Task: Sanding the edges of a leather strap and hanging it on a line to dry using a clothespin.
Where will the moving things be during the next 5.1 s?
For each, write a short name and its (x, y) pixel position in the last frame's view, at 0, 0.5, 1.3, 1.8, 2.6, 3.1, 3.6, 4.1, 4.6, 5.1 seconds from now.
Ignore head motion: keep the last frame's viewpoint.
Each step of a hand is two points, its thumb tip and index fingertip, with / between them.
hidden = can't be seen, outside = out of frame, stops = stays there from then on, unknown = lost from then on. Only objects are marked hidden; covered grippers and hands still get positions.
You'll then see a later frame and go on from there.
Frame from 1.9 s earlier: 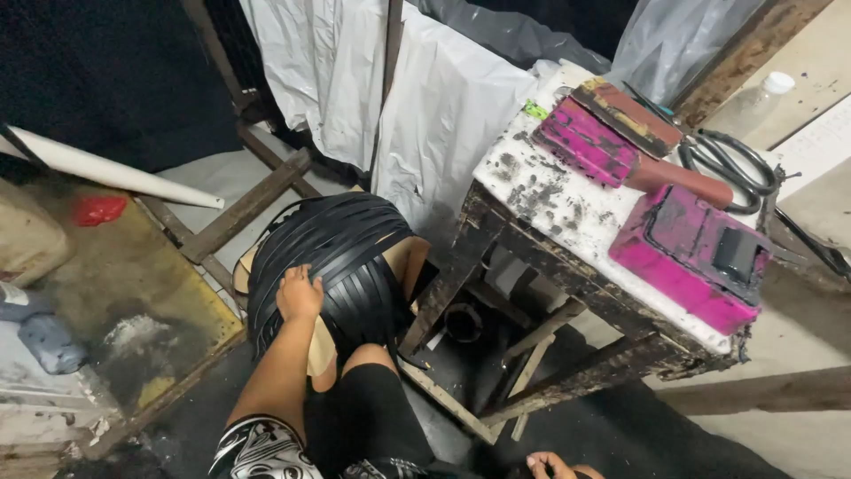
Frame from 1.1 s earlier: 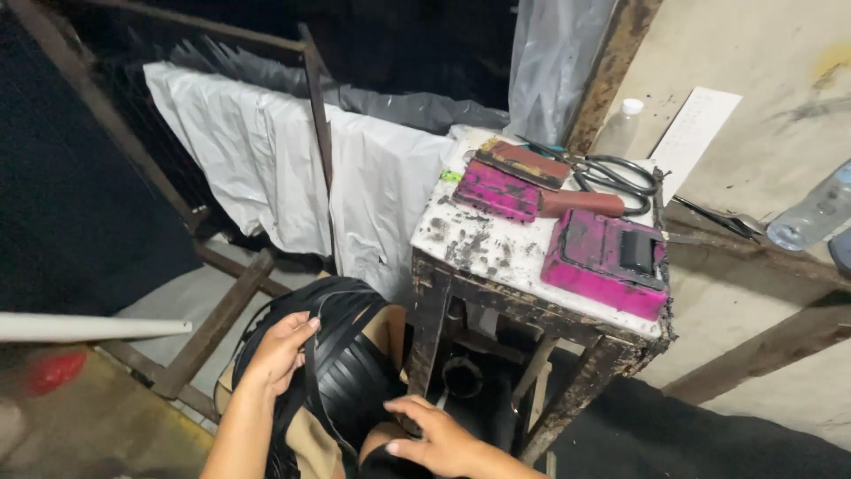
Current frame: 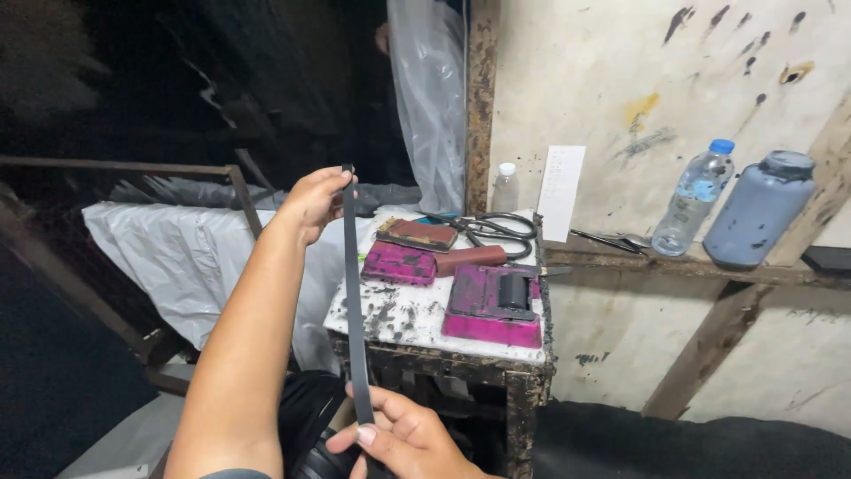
black leather strap: (355, 313) (411, 318) (422, 366) (418, 376) (392, 362) (381, 371) (357, 334) (400, 380) (397, 381) (391, 383)
reddish-brown sanding block: (418, 234) (418, 234) (418, 234) (418, 234) (418, 234) (427, 227) (578, 184) (587, 338) (437, 419) (405, 476)
left hand: (349, 176)/(353, 173) (427, 185)/(422, 196) outside/(402, 477) outside/(409, 478) outside/(364, 465) outside/(355, 467) (354, 421)/(344, 369) outside/(382, 453) outside/(385, 468) outside/(378, 461)
right hand: (360, 433)/(345, 395) (405, 414)/(392, 369) (416, 416)/(407, 417) (418, 426)/(397, 430) (502, 248)/(501, 237) (456, 239)/(453, 216) (630, 187)/(608, 194) (665, 370)/(618, 363) (482, 473)/(476, 425) outside

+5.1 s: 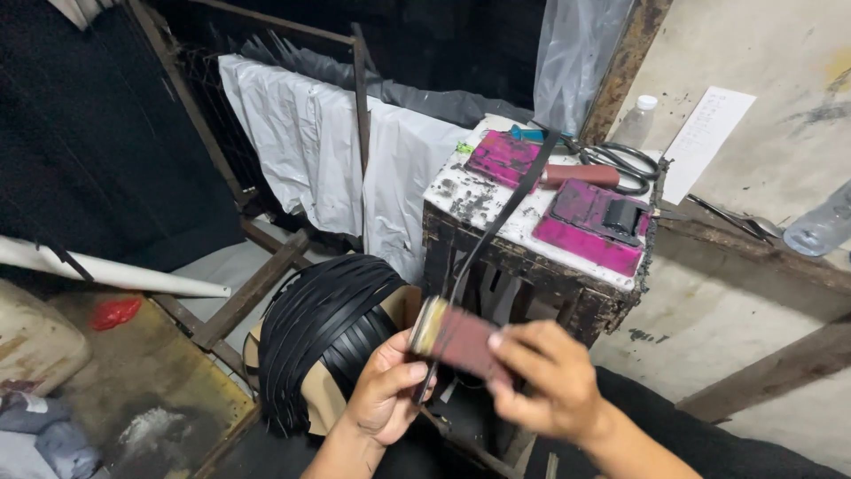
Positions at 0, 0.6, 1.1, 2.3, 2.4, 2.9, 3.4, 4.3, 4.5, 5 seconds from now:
black leather strap: (469, 262) (472, 261) (473, 261) (485, 257) (484, 263) (470, 282) (462, 314) (478, 285) (466, 314) (480, 289)
reddish-brown sanding block: (461, 339) (466, 332) (457, 368) (503, 304) (498, 309) (452, 402) (506, 302) (467, 382) (510, 309) (451, 417)
left hand: (419, 365)/(437, 324) (414, 387)/(436, 329) (419, 375)/(437, 339) (420, 402)/(441, 340) (428, 387)/(443, 343) (431, 389)/(447, 328) (419, 403)/(442, 340) (438, 391)/(455, 324) (430, 403)/(450, 334) (425, 409)/(447, 343)
right hand: (492, 385)/(495, 348) (492, 378)/(494, 344) (495, 398)/(493, 362) (520, 343)/(528, 309) (520, 346)/(527, 312) (498, 409)/(496, 373) (519, 355)/(526, 320) (513, 398)/(513, 365) (530, 359)/(533, 327) (500, 427)/(493, 387)

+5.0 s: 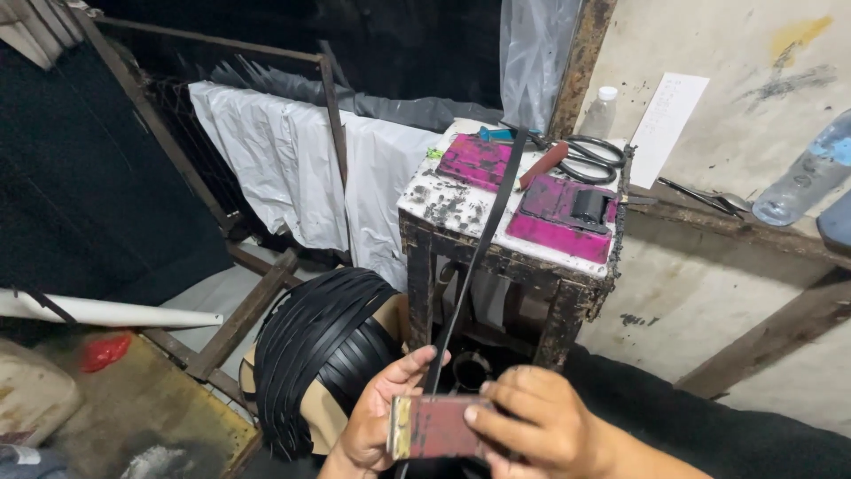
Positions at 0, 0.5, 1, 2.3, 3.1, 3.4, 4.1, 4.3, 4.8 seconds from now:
black leather strap: (461, 295) (459, 300) (463, 294) (454, 322) (458, 289) (445, 321) (450, 320) (461, 297) (470, 281)
reddish-brown sanding block: (441, 427) (456, 404) (471, 355) (494, 306) (467, 339) (490, 310) (493, 308) (447, 416) (485, 322)
left hand: (416, 422)/(434, 353) (432, 391)/(440, 345) (425, 402)/(442, 337) (425, 408)/(442, 341) (414, 394)/(427, 351) (418, 409)/(433, 341) (415, 409)/(432, 355) (429, 382)/(435, 354) (423, 413)/(444, 345)
right hand: (490, 432)/(479, 392) (500, 418)/(491, 381) (509, 383)/(506, 347) (514, 359)/(516, 323) (496, 380)/(497, 342) (505, 367)/(509, 332) (511, 345)/(519, 309) (495, 429)/(484, 389) (510, 371)/(510, 338)

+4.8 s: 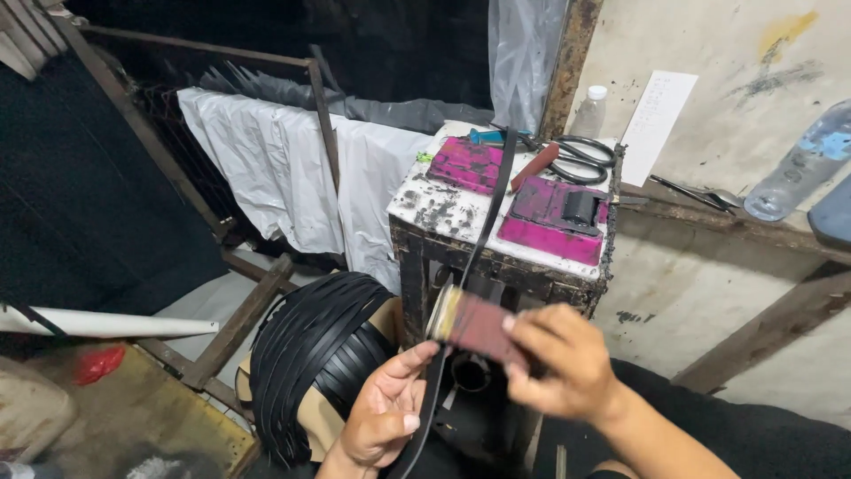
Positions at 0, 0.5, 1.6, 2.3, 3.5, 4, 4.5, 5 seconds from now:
black leather strap: (463, 285) (465, 283) (463, 299) (462, 302) (458, 328) (461, 293) (474, 278) (469, 283)
reddish-brown sanding block: (479, 326) (478, 332) (449, 422) (447, 431) (498, 314) (452, 410) (488, 320) (485, 333)
left hand: (418, 419)/(439, 349) (423, 388)/(438, 353) (421, 415)/(437, 345) (428, 384)/(433, 353) (421, 409)/(439, 358) (431, 402)/(445, 337) (418, 421)/(443, 353) (431, 399)/(444, 339)
right hand: (505, 375)/(504, 341) (505, 372)/(508, 336) (498, 427)/(490, 389) (499, 438)/(486, 400) (520, 352)/(527, 317) (501, 416)/(493, 379) (511, 368)/(513, 335) (509, 378)/(511, 341)

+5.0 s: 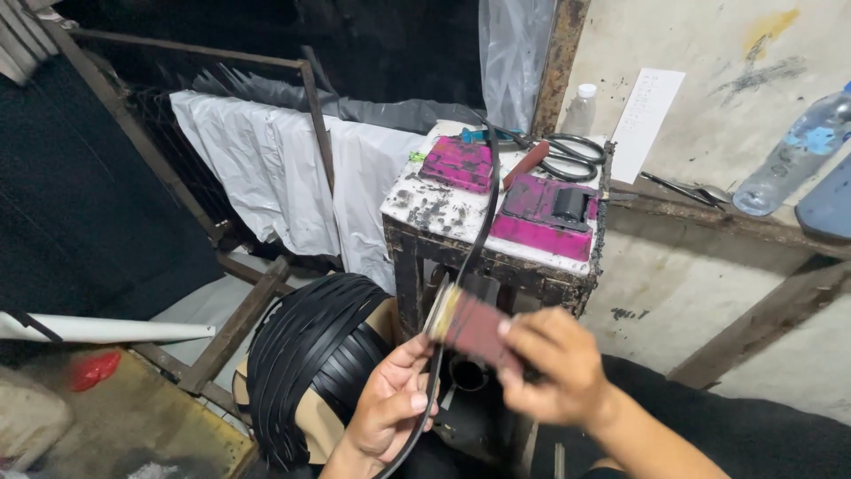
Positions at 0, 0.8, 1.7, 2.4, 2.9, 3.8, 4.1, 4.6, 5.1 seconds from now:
black leather strap: (460, 279) (463, 285) (458, 291) (463, 289) (466, 289) (472, 272) (466, 275) (456, 280) (443, 296)
reddish-brown sanding block: (476, 329) (442, 424) (445, 425) (447, 400) (478, 348) (483, 321) (486, 323) (437, 411) (449, 370)
left hand: (424, 396)/(437, 336) (417, 411)/(431, 348) (424, 402)/(441, 340) (416, 421)/(435, 352) (429, 400)/(441, 340) (422, 391)/(434, 353) (427, 395)/(443, 342) (415, 399)/(430, 337) (410, 399)/(426, 343)
right hand: (500, 373)/(501, 337) (483, 425)/(477, 392) (492, 429)/(482, 391) (493, 415)/(484, 380) (511, 387)/(506, 349) (509, 363)/(512, 326) (505, 372)/(509, 338) (480, 420)/(477, 383) (483, 400)/(480, 365)

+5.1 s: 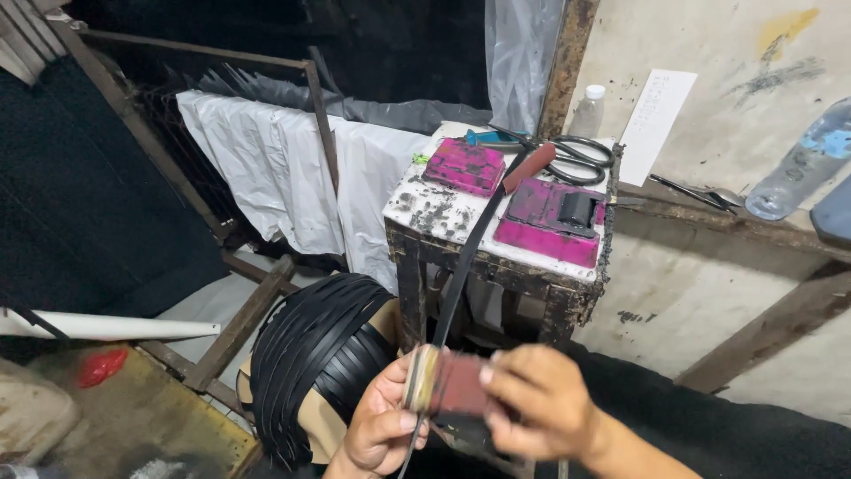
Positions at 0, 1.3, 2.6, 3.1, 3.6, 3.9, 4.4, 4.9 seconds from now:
black leather strap: (449, 303) (448, 326) (444, 338) (450, 315) (434, 346) (446, 316) (442, 348) (439, 328)
reddish-brown sanding block: (455, 382) (491, 313) (482, 322) (453, 400) (475, 325) (452, 372) (484, 331) (436, 413)
left hand: (415, 410)/(431, 352) (417, 408)/(435, 353) (424, 384)/(435, 351) (431, 392)/(440, 333) (416, 407)/(433, 342) (411, 406)/(430, 344) (430, 386)/(442, 326) (415, 398)/(433, 335)
right hand: (490, 415)/(488, 378) (506, 361)/(514, 325) (501, 363)/(510, 327) (492, 413)/(489, 376) (500, 372)/(500, 339) (490, 400)/(483, 364) (505, 377)/(505, 339) (482, 418)/(476, 384)

